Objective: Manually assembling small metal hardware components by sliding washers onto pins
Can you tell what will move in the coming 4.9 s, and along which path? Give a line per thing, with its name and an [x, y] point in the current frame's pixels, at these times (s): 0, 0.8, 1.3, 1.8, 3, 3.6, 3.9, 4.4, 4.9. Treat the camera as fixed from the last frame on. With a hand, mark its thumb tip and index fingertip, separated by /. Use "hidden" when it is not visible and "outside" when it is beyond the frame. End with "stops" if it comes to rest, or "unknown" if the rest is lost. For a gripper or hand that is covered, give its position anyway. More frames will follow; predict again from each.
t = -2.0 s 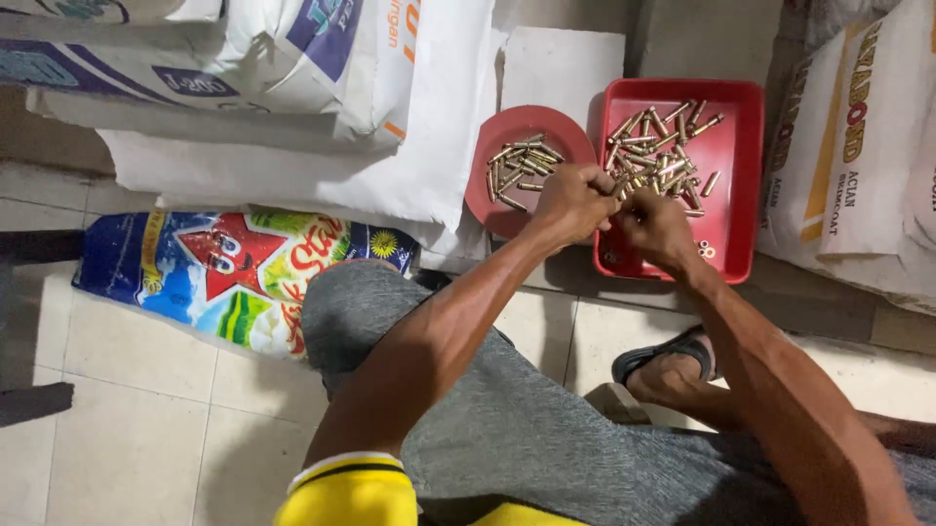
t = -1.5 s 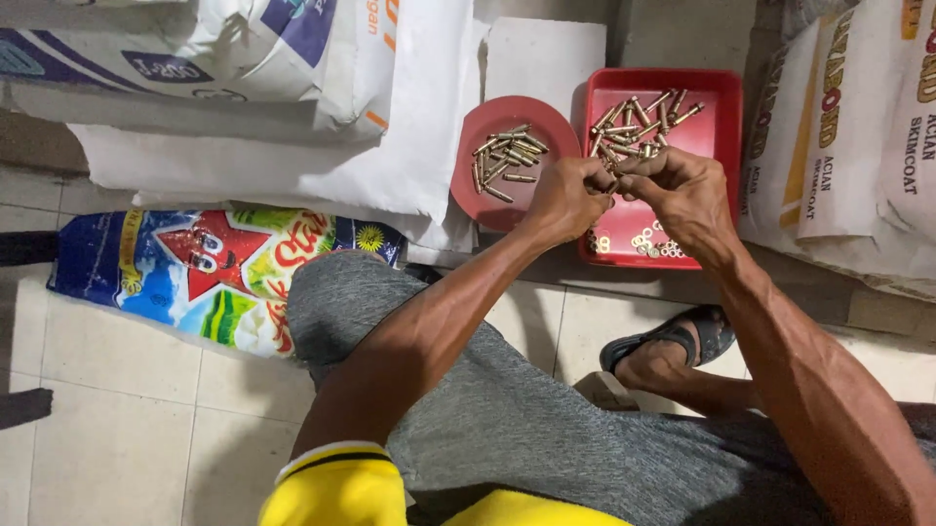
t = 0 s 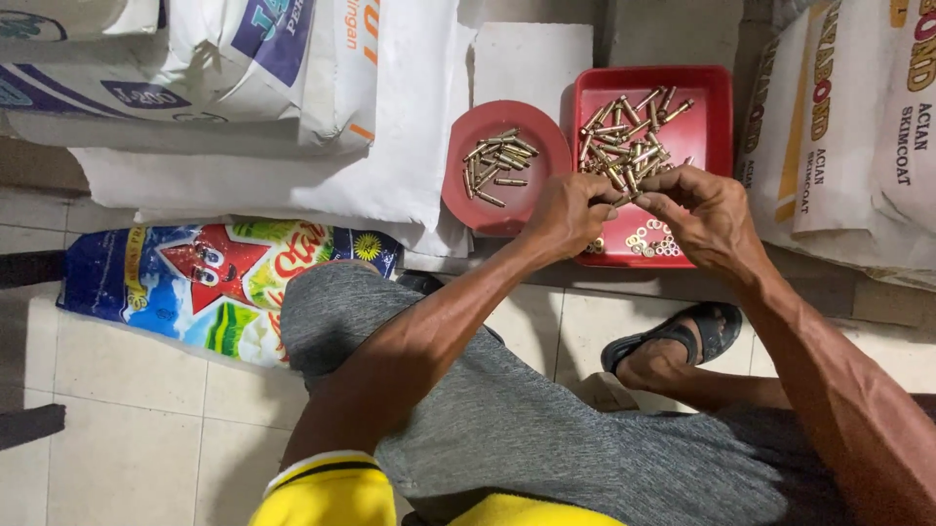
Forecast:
left hand: [611, 209]/[620, 205] [603, 209]/[610, 205] [603, 213]/[611, 206] [566, 64]/[553, 31] [595, 197]/[598, 179] [593, 203]/[601, 198] [597, 205]/[604, 199] [597, 212]/[600, 206] [596, 185]/[598, 175]
right hand: [641, 197]/[643, 187] [665, 162]/[634, 209] [620, 198]/[618, 192] [610, 171]/[614, 146] [617, 213]/[614, 203] [634, 190]/[637, 187] [617, 191]/[622, 182] [607, 189]/[623, 183] [602, 211]/[603, 203]

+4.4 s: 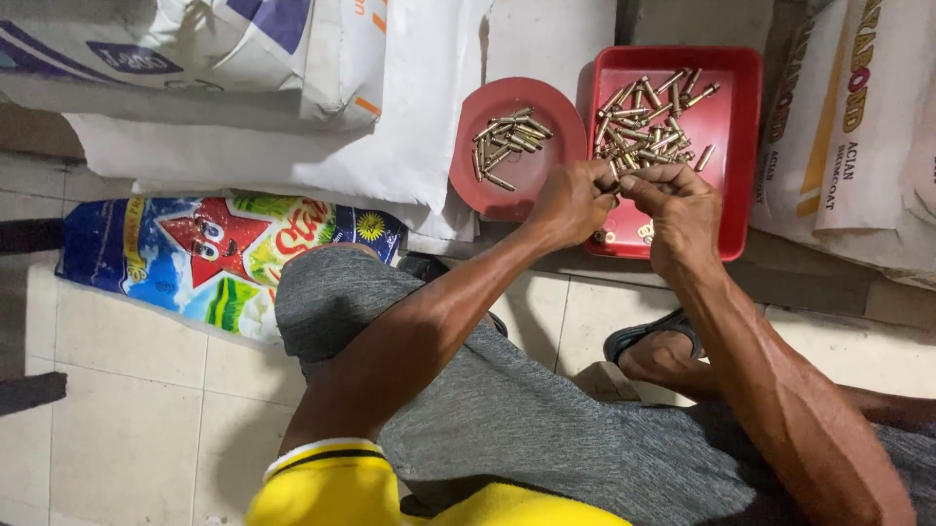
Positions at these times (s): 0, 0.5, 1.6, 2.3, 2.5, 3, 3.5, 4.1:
brass anchor pin: [611, 184] [603, 168] [623, 190] [620, 180] [623, 175] [665, 182] hidden hidden
left hand: [607, 202]/[611, 196] [609, 174]/[611, 163] [615, 199]/[621, 200] [615, 192]/[616, 197] [611, 186]/[612, 190] [616, 131]/[613, 74] [597, 72]/[589, 38] [624, 195]/[629, 182]
right hand: [620, 178]/[637, 172] [612, 201]/[613, 193] [632, 192]/[646, 183] [693, 141]/[652, 185] [651, 156]/[636, 197] [673, 161]/[674, 157] [576, 178]/[574, 165] [651, 179]/[653, 173]

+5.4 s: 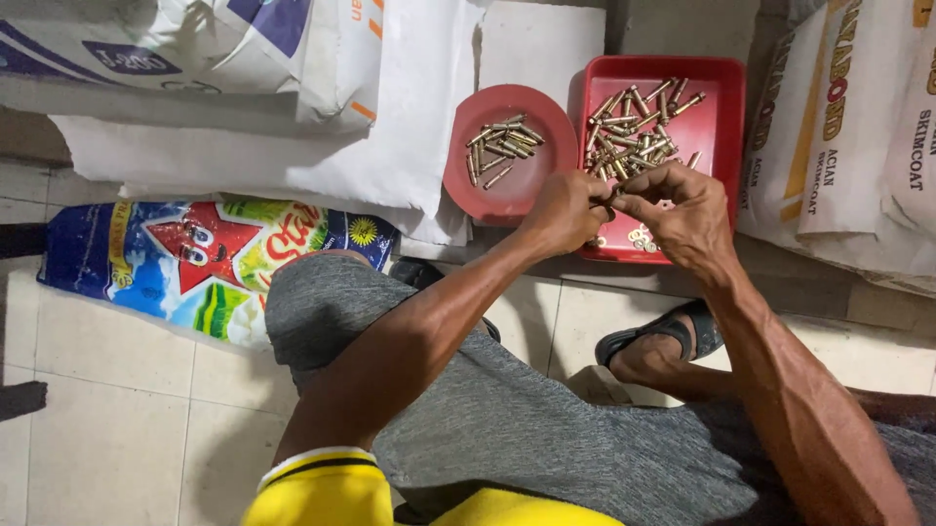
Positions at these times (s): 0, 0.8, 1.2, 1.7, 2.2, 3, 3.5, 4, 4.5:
brass anchor pin: [608, 196] [604, 186] [607, 198] [615, 201] [611, 206] [645, 168] [690, 167] [643, 217] [641, 219]
left hand: [605, 215]/[612, 200] [604, 200]/[605, 193] [605, 209]/[609, 201] [608, 215]/[616, 207] [601, 214]/[604, 213] [634, 193]/[637, 188] [655, 158]/[655, 167] [623, 224]/[626, 227] [617, 227]/[625, 228]
right hand: [614, 202]/[631, 185] [665, 240]/[648, 228] [657, 205]/[668, 202] [625, 202]/[638, 184] [623, 210]/[624, 197] [660, 175]/[658, 158] [725, 182]/[714, 164] [665, 215]/[672, 231] [659, 197]/[660, 248]

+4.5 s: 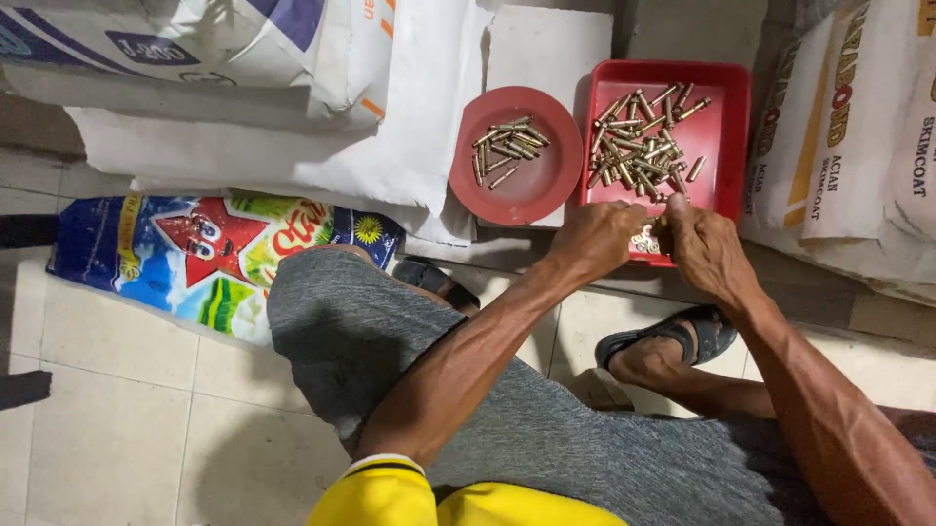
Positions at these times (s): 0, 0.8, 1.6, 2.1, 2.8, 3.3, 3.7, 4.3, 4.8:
brass anchor pin: hidden hidden hidden [544, 172] [587, 189] [608, 219] [620, 218] [607, 204] [600, 211]
left hand: [625, 228]/[632, 230] [626, 219]/[624, 218] [494, 137]/[498, 129] [526, 174]/[529, 166] [586, 206]/[586, 194] [609, 232]/[612, 216] [624, 225]/[623, 210] [609, 215]/[613, 205] [604, 222]/[605, 214]
right hand: [668, 198]/[667, 250] [665, 198]/[646, 230] [572, 198]/[558, 179] [576, 174]/[567, 169] [617, 249]/[614, 237] [640, 215]/[647, 209] [633, 210]/[646, 191] [642, 191]/[644, 183] [607, 242]/[607, 231]

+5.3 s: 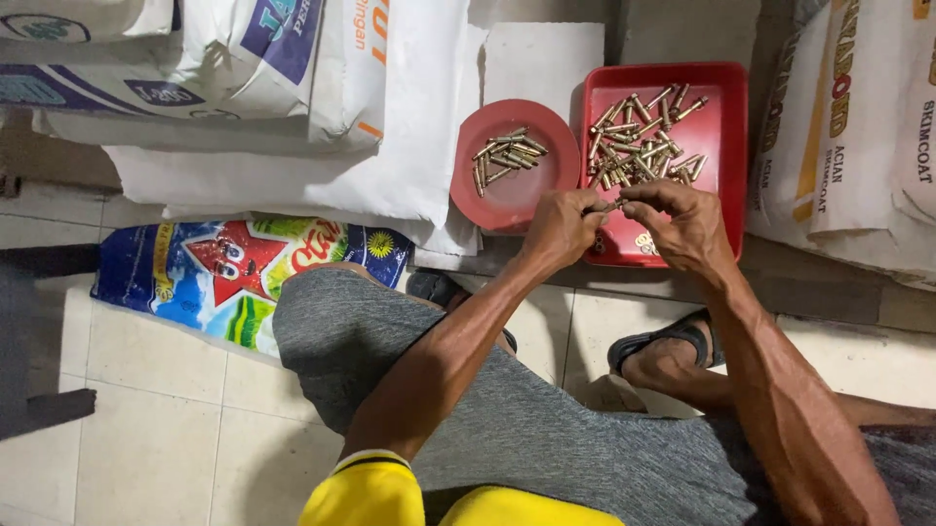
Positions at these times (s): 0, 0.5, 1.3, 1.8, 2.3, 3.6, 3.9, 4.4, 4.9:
brass anchor pin: [604, 207] [602, 208] [603, 202] [667, 172] hidden hidden hidden hidden hidden
brass anchor pin: hidden hidden hidden hidden hidden [598, 187] [637, 215] [615, 212] [613, 219]
left hand: [602, 214]/[605, 215] [591, 213]/[590, 223] [595, 214]/[603, 212] [529, 146]/[512, 124] [465, 133]/[465, 126] [592, 188]/[597, 175] [619, 220]/[626, 210] [603, 219]/[607, 210] [609, 234]/[602, 224]
right hand: [628, 204]/[622, 191] [619, 199]/[625, 210] [656, 178]/[636, 189] [654, 168]/[660, 151] [546, 166]/[553, 152] [614, 193]/[618, 183] [660, 193]/[658, 201] [649, 246]/[652, 236] [653, 244]/[655, 225]

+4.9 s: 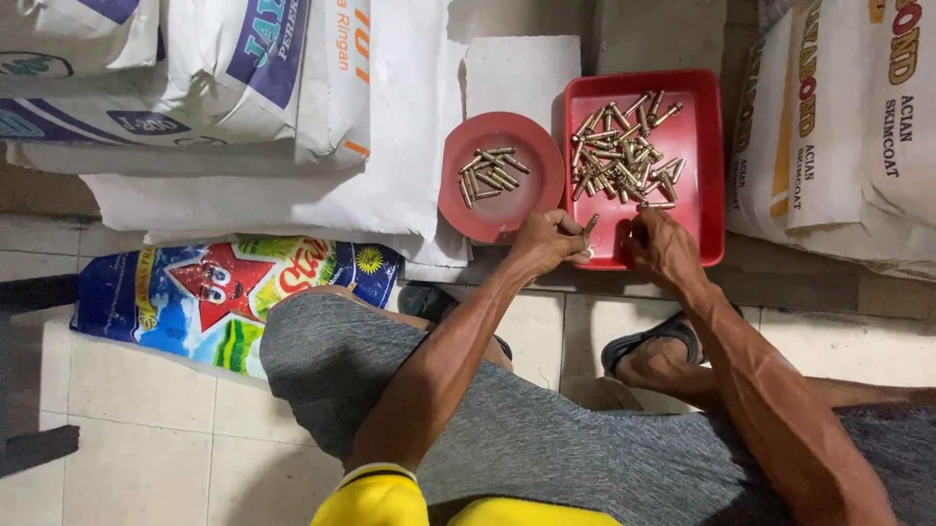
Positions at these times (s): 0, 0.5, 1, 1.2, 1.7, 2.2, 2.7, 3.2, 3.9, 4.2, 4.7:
brass anchor pin: [589, 225] [593, 226] [586, 225] [586, 223] [569, 213] [569, 215] [584, 219] [589, 223] [594, 224] [590, 225] [604, 220]
left hand: [587, 240]/[579, 230] [583, 244]/[585, 228] [587, 238]/[586, 226] [588, 233]/[584, 224] [572, 219]/[576, 209] [576, 221]/[575, 214] [585, 229]/[585, 222] [586, 233]/[588, 227] [589, 232]/[591, 230] [586, 231]/[591, 232] [595, 228]/[597, 232]
right hand: [630, 246]/[631, 228] [623, 216]/[634, 211] [596, 226]/[607, 211] [597, 215]/[603, 206] [593, 256]/[593, 250] [610, 241]/[615, 253] [614, 218]/[610, 201] [601, 212]/[601, 204] [607, 221]/[609, 207] [608, 225]/[605, 213] [641, 192]/[632, 232]

